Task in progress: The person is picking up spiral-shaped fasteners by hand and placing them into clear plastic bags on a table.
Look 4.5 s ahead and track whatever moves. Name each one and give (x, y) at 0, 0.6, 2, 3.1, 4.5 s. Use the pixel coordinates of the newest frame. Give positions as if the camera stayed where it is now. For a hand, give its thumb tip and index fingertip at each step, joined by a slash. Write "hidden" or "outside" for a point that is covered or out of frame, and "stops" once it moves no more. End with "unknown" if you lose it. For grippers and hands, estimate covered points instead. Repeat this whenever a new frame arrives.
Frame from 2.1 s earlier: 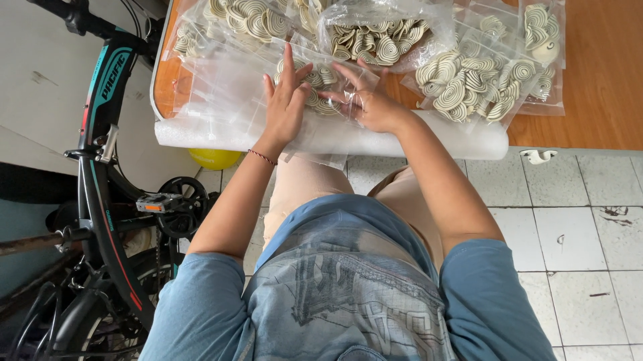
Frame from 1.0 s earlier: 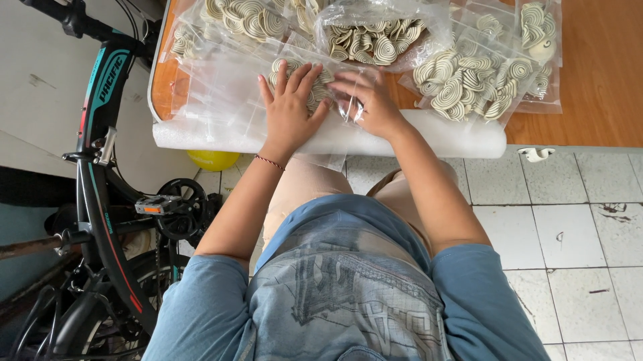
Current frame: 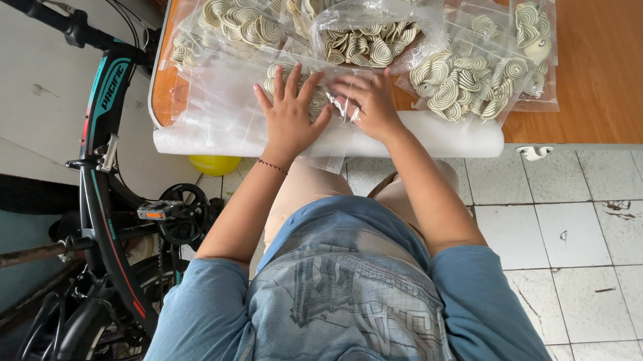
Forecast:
striped spiral piece: hidden hidden (351, 43) (367, 71) (326, 96)
left hand: (332, 106)/(320, 73) (322, 101)/(308, 80) stops
right hand: (339, 103)/(333, 87) (364, 53)/(351, 36) (355, 46)/(348, 39) (374, 71)/(371, 68) (369, 73)/(360, 64)

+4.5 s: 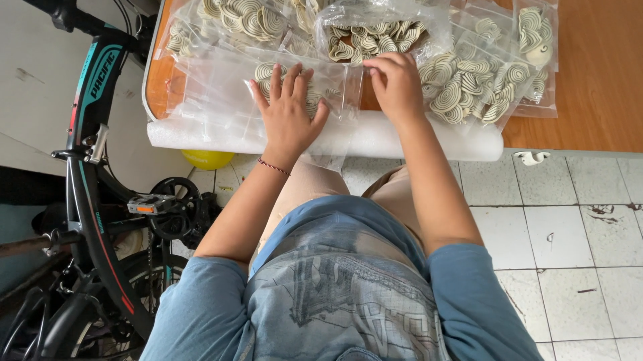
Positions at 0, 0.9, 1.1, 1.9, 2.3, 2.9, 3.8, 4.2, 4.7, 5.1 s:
striped spiral piece: hidden (377, 48) (393, 49) (357, 94) (347, 100) (347, 101) (328, 95) hidden hidden hidden
left hand: (323, 101)/(309, 75) (323, 108)/(315, 68) (321, 101)/(311, 58) (331, 109)/(321, 73) (351, 140)/(318, 72) (337, 112)/(318, 72) (337, 112)/(315, 68) (323, 108)/(313, 70) (327, 107)/(311, 73) (328, 104)/(310, 70)
right hand: (374, 71)/(365, 61) (383, 49)/(378, 47) (393, 54)/(393, 46) (360, 87)/(362, 85) (349, 119)/(347, 91) (347, 99)/(354, 95) (345, 112)/(345, 106) (347, 111)/(337, 90) (344, 111)/(332, 94) (350, 101)/(342, 93)

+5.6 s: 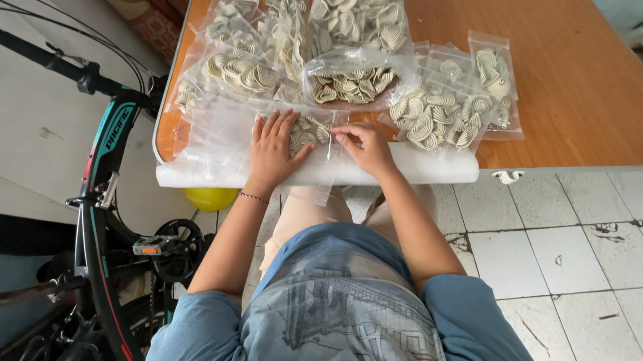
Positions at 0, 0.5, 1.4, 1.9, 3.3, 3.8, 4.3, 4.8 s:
right hand: (335, 136)/(333, 131) (337, 131)/(333, 126) (337, 131)/(333, 128) (338, 133)/(333, 128) (337, 139)/(339, 117) (336, 139)/(335, 124) (336, 139)/(334, 125) (346, 127)/(345, 112)

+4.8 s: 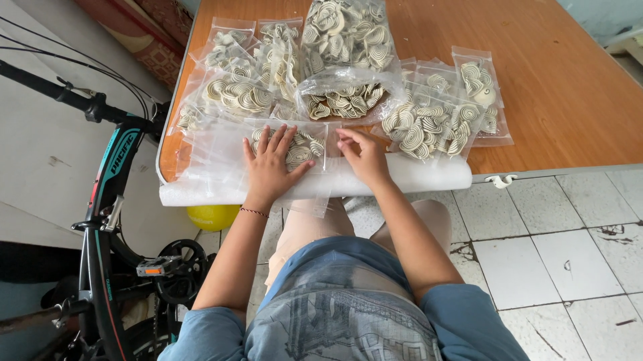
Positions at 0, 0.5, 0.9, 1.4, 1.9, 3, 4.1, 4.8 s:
right hand: (339, 143)/(337, 130) (348, 116)/(344, 97) (338, 123)/(338, 112) (341, 121)/(334, 114) (338, 123)/(338, 117) (319, 133)/(325, 121) (328, 111)/(330, 111) (360, 106)/(359, 104)

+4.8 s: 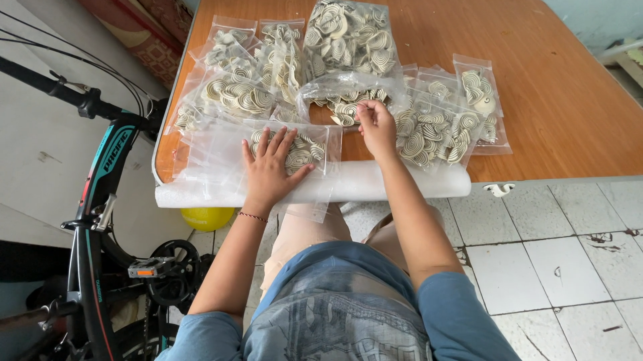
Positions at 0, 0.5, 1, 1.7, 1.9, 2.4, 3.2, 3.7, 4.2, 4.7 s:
small bunch of striped spiral pieces: (361, 110) (366, 124) (336, 142) (324, 147) (322, 149) (320, 151) (312, 150) (314, 154) stops
right hand: (360, 109)/(359, 107) (364, 124)/(364, 119) (345, 141)/(347, 134) (335, 156)/(330, 140) (332, 158)/(331, 143) (332, 161)/(334, 151) (326, 163)/(324, 147) (326, 169)/(326, 152) (329, 159)/(332, 144) (333, 152)/(330, 150)

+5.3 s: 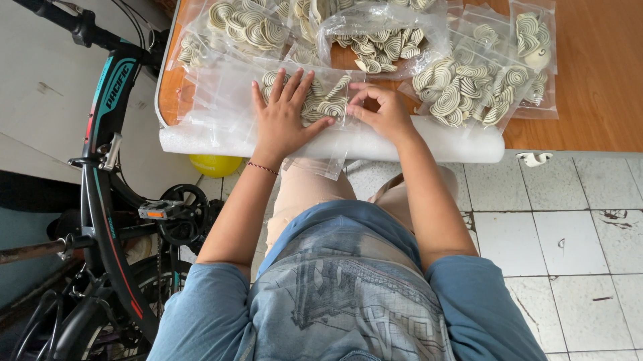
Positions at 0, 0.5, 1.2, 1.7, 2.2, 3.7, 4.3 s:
right hand: (347, 110)/(351, 104) (344, 112)/(348, 103) (348, 109)/(352, 102) (342, 116)/(344, 105) (349, 112)/(350, 101) (341, 112)/(339, 96) (345, 111)/(347, 100)

